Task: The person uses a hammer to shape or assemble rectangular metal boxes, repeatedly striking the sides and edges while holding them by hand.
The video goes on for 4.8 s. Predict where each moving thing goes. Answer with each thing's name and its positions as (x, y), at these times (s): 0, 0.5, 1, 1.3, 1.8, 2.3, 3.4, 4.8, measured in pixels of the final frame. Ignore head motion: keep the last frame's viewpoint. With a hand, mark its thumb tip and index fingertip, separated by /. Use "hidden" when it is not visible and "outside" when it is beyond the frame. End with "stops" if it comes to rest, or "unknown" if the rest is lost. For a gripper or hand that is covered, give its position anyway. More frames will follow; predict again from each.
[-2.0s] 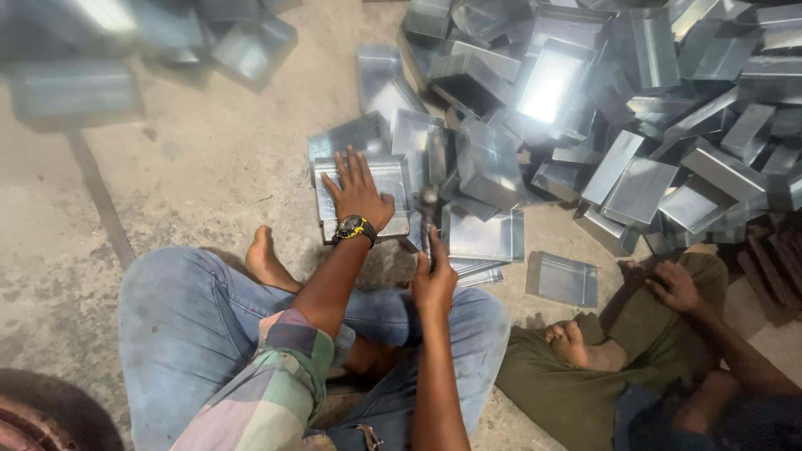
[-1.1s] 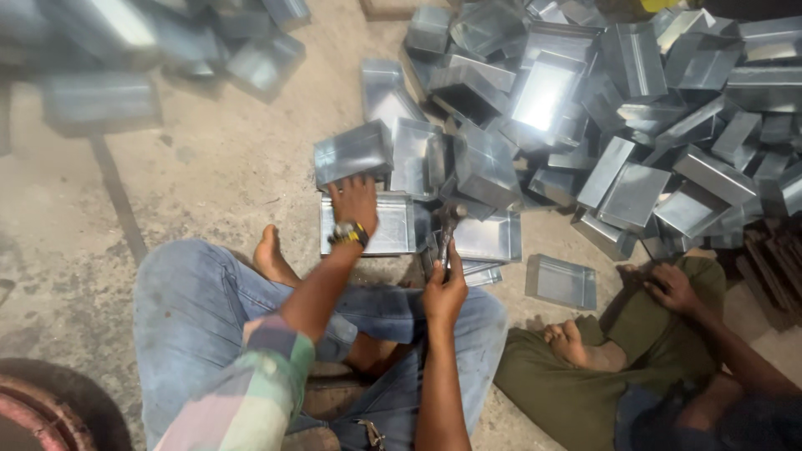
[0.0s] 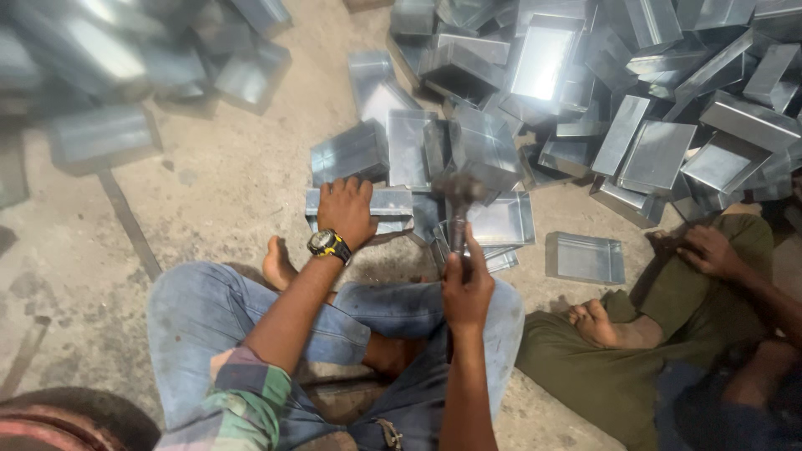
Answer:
ball-peen hammer: (459, 215) (444, 220) (441, 219) (524, 241) (403, 207) (356, 219) (424, 221) (458, 209)
rectangular sheet-metal box: (360, 208) (359, 208) (358, 205) (359, 208) (375, 201) (382, 200) (362, 219) (348, 209)
left hand: (371, 213)/(364, 192) (373, 213)/(364, 187) (371, 208)/(362, 183) (313, 220)/(283, 194) (337, 220)/(320, 196) (336, 221)/(321, 195) (345, 204)/(350, 185) (346, 199)/(347, 193)
right hand: (451, 253)/(468, 223) (439, 261)/(454, 232) (436, 258)/(451, 225) (487, 295)/(530, 260) (389, 256)/(408, 224) (358, 252)/(373, 216) (423, 262)/(443, 227) (443, 260)/(464, 229)

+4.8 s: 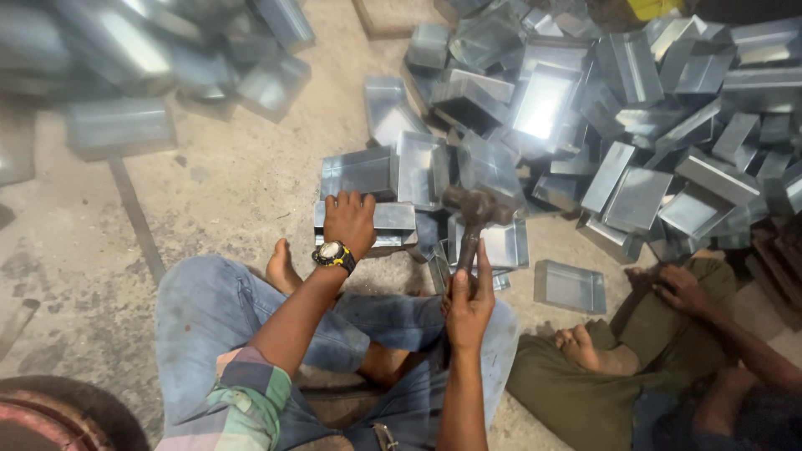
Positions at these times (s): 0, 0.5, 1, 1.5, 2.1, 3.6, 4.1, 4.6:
ball-peen hammer: (472, 229) (481, 240) (499, 270) (401, 229) (528, 237) (433, 225) (484, 233) (507, 233)
rectangular sheet-metal box: (366, 222) (367, 223) (387, 214) (396, 216) (378, 221) (357, 246) (363, 225) (360, 223)
left hand: (364, 212)/(366, 207) (365, 218)/(368, 207) (346, 231)/(335, 207) (355, 235)/(343, 212) (377, 199)/(377, 195) (332, 237)/(322, 244) (352, 223)/(360, 203) (362, 230)/(361, 209)
right hand: (456, 276)/(476, 248) (461, 287)/(489, 257) (452, 300)/(501, 282) (395, 267)/(409, 242) (494, 291)/(532, 260) (424, 268)/(438, 240) (465, 276)/(491, 247) (465, 263)/(496, 239)

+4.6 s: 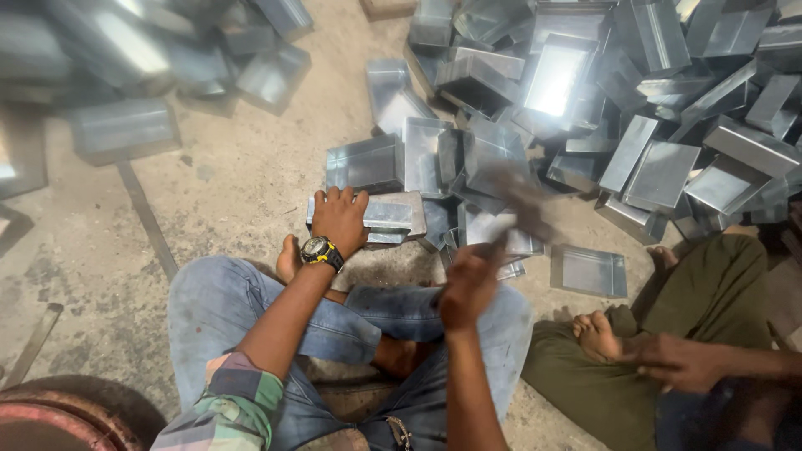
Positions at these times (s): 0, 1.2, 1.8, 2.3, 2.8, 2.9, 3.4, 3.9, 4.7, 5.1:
ball-peen hammer: (508, 223) (460, 245) (462, 253) (457, 257) (459, 256) (457, 253) (470, 231) (462, 230) (446, 205) (462, 219)
rectangular sheet-metal box: (361, 219) (362, 240) outside hidden hidden hidden hidden hidden hidden hidden
rectangular sheet-metal box: (365, 165) (365, 165) (365, 165) (370, 171) (372, 169) (371, 170) (386, 206) (389, 203) (385, 222) (394, 221)
left hand: (363, 226)/(361, 205) (362, 245)/(344, 226) outside (350, 191)/(337, 184) (377, 179)/(380, 175) (378, 189)/(382, 189) (397, 198)/(366, 166) (393, 196)/(375, 163) (389, 229)/(376, 188) (365, 203)/(364, 195)
right hand: (466, 256)/(496, 229) (458, 273)/(468, 255) (456, 278)/(459, 266) (449, 277)/(458, 262) (451, 278)/(459, 261) (450, 277)/(459, 260) (461, 272)/(478, 249) (450, 261)/(468, 240) (439, 239)/(451, 215) (459, 258)/(471, 238)

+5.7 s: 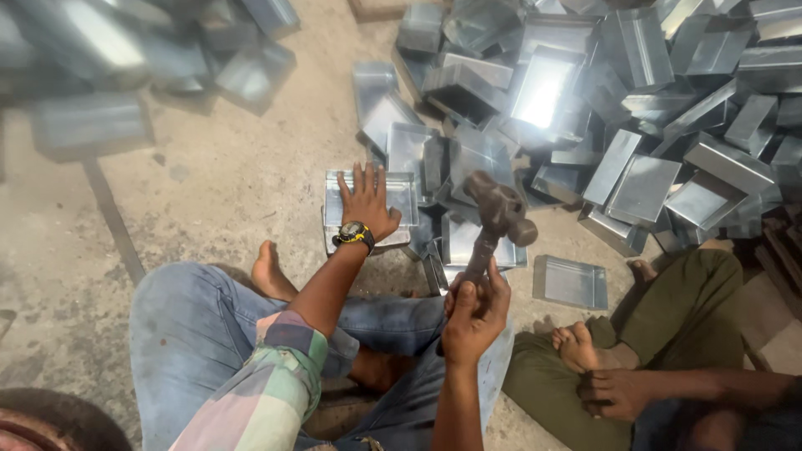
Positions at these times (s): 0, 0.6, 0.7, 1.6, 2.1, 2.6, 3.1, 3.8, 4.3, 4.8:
ball-peen hammer: (490, 232) (473, 222) (470, 218) (524, 244) (455, 237) (473, 231) (493, 243) (373, 224) (391, 230) (357, 232)
rectangular sheet-metal box: (371, 199) (372, 223) (371, 229) (372, 225) (369, 223) (366, 223) (377, 225) (373, 214) stops
left hand: (392, 213)/(377, 167) (395, 238)/(380, 187) (395, 242)/(378, 192) (372, 229)/(370, 209) (365, 227)/(365, 210) (364, 224)/(364, 206) (331, 233)/(303, 206) (329, 227)/(318, 203) stops
right hand: (467, 284)/(488, 261) (456, 276)/(472, 253) (451, 268)/(467, 245) (488, 296)/(511, 273) (450, 284)/(462, 262) (461, 281)/(470, 257) (472, 295)/(494, 269) (387, 262)/(401, 236) (382, 285)/(397, 253) (362, 280)/(370, 247)

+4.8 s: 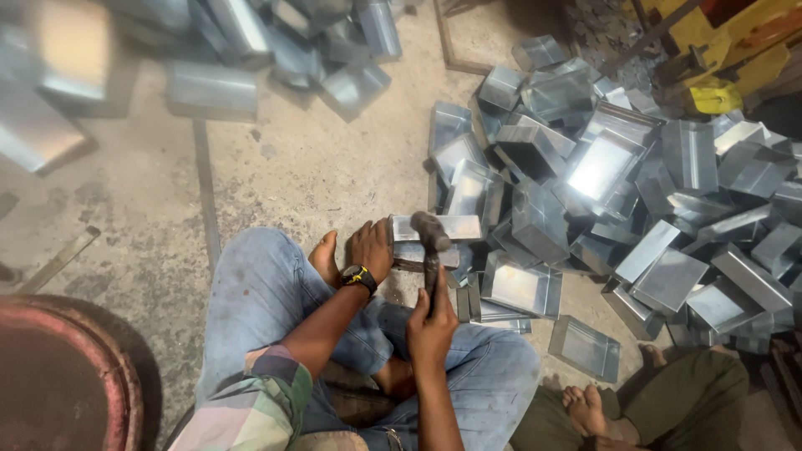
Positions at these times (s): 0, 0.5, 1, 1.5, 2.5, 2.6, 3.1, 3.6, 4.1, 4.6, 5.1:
ball-peen hammer: (431, 251) (441, 251) (521, 255) (534, 280) (546, 283) (510, 261) (471, 264) (544, 288) (514, 287) (515, 286) (533, 281)
rectangular sheet-metal box: (435, 237) (432, 236) (432, 240) (447, 246) (410, 297) (408, 288) (412, 292) (422, 253) stops
left hand: (388, 245)/(384, 221) (389, 245)/(382, 223) (431, 229)/(435, 220) (450, 234)/(453, 228) (408, 285)/(412, 296) (407, 285)/(411, 296) (409, 280)/(405, 292) (391, 255)/(398, 236) (391, 251)/(397, 230) (403, 247)/(412, 228) (415, 249)/(421, 240)
right hand: (424, 293)/(440, 266) (429, 292)/(449, 265) (496, 309)/(523, 287) (507, 323)/(534, 303) (512, 324)/(541, 304) (487, 301)/(510, 279) (468, 308)/(482, 286) (522, 338)/(543, 317) (493, 334)/(512, 312) (498, 325)/(517, 305) (510, 322)/(534, 303)

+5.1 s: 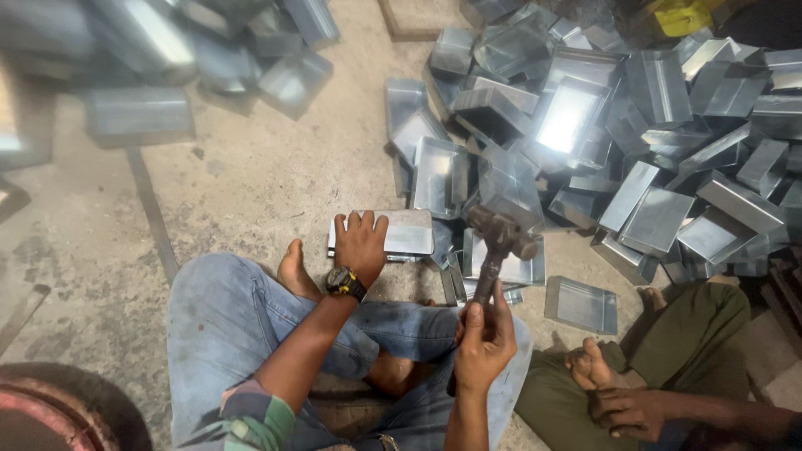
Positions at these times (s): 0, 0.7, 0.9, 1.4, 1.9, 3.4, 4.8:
ball-peen hammer: (495, 254) (603, 212) (434, 198) (497, 190) (522, 193) (439, 250) (429, 269)
rectangular sheet-metal box: (382, 233) (416, 216) (414, 211) (418, 210) (417, 211) (378, 232) (372, 243)
left hand: (373, 235)/(378, 224) (383, 232)/(374, 206) (383, 227)/(374, 204) (383, 230)/(375, 207) (380, 230)/(373, 208) (376, 227)/(382, 219) (332, 226)/(306, 215)
right hand: (475, 302)/(499, 278) (524, 276)/(552, 242) (448, 250)/(456, 217) (434, 246)/(438, 209) (472, 259)/(507, 227) (436, 293)/(448, 267) (423, 302)/(440, 280)

